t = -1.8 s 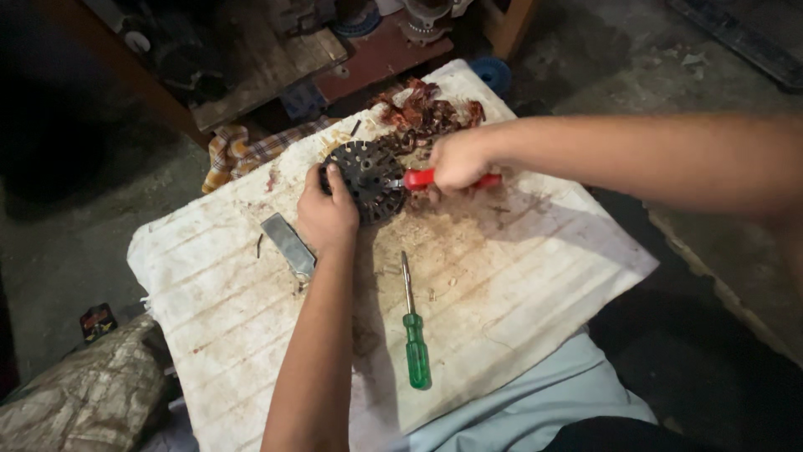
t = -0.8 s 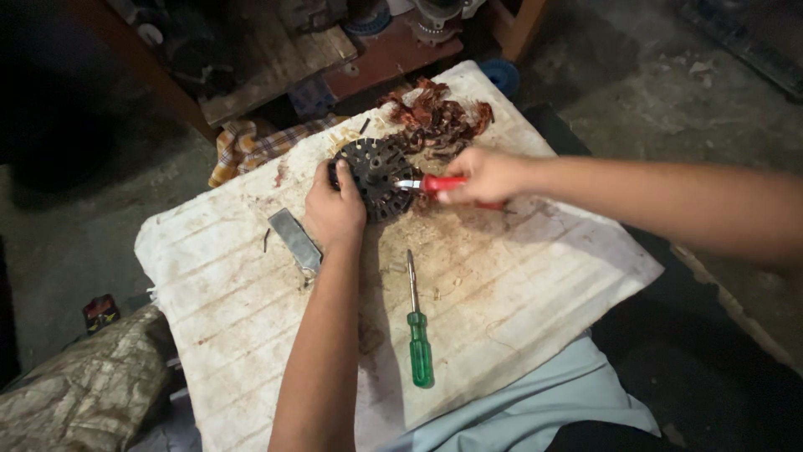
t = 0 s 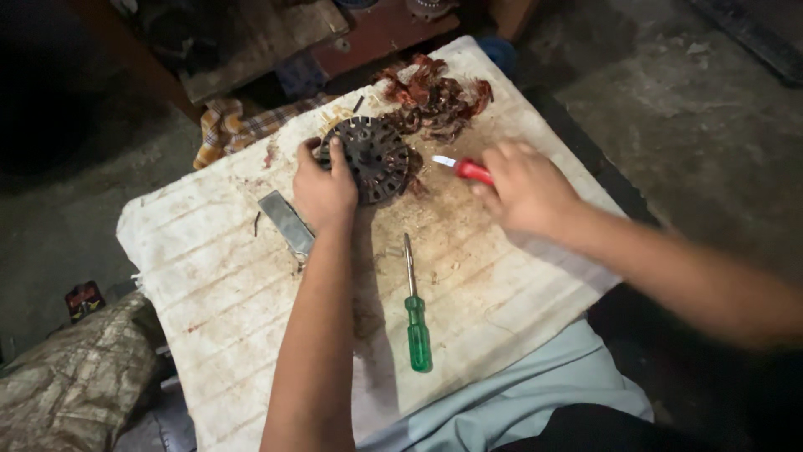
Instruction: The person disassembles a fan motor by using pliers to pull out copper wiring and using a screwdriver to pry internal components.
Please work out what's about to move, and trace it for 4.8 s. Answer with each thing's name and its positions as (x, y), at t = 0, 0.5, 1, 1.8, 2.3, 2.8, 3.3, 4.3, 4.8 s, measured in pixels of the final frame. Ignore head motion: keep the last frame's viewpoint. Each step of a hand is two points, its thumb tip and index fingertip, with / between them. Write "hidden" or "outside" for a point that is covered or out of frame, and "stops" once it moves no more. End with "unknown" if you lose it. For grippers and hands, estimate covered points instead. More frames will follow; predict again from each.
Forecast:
red-handled pliers: (481, 175) (470, 206) (470, 206) (470, 206) (470, 206) (470, 206) (475, 189) (438, 159) (440, 166)
green-handled screwdriver: (414, 304) (416, 291) (459, 181) (443, 182) (438, 183) (451, 196) (415, 270) stops
left hand: (333, 139)/(318, 143) (344, 146)/(319, 126) (366, 151)/(321, 125) (355, 143)/(320, 131) (351, 143)/(326, 135) (359, 144)/(324, 122) (336, 150)/(317, 136) stops
right hand: (465, 192)/(473, 163) (421, 321)/(429, 298) (463, 200)/(463, 166) (426, 179)/(421, 171) (429, 177)/(422, 183) (463, 208)/(450, 205) (483, 205)/(476, 190) (450, 166)/(433, 178) (445, 180)/(453, 187)

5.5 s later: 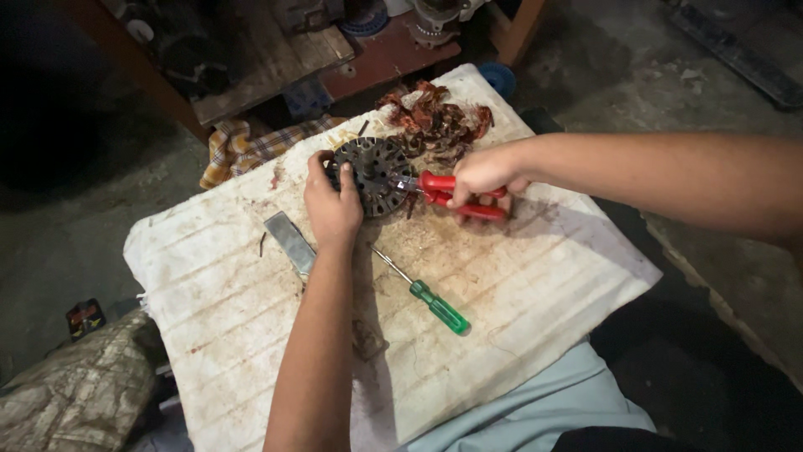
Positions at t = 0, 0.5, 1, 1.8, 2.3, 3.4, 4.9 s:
right hand: (456, 204)/(456, 207) (439, 201)/(457, 211) (471, 210)/(449, 188) (428, 213)/(454, 209) (469, 197)/(462, 185) (450, 212)/(465, 192) (443, 183)/(447, 178)

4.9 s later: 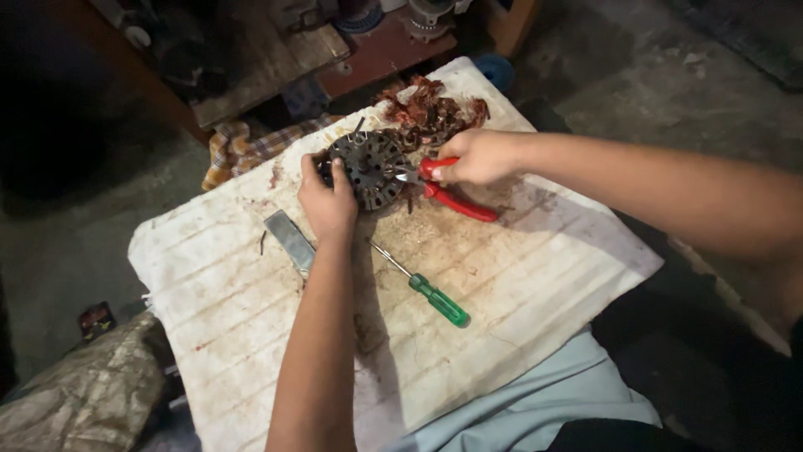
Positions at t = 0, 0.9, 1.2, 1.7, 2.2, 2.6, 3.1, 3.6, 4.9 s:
red-handled pliers: (444, 185) (431, 175) (431, 180) (450, 183) (438, 194) (437, 188) (440, 197) (437, 197) (424, 189)
right hand: (437, 178)/(441, 173) (424, 176)/(417, 170) (420, 187)/(422, 184) (473, 205)/(442, 196) (458, 205)/(434, 200) (446, 201)/(431, 180) (452, 222)/(456, 203) (458, 199)/(448, 187) (438, 180)/(444, 191)

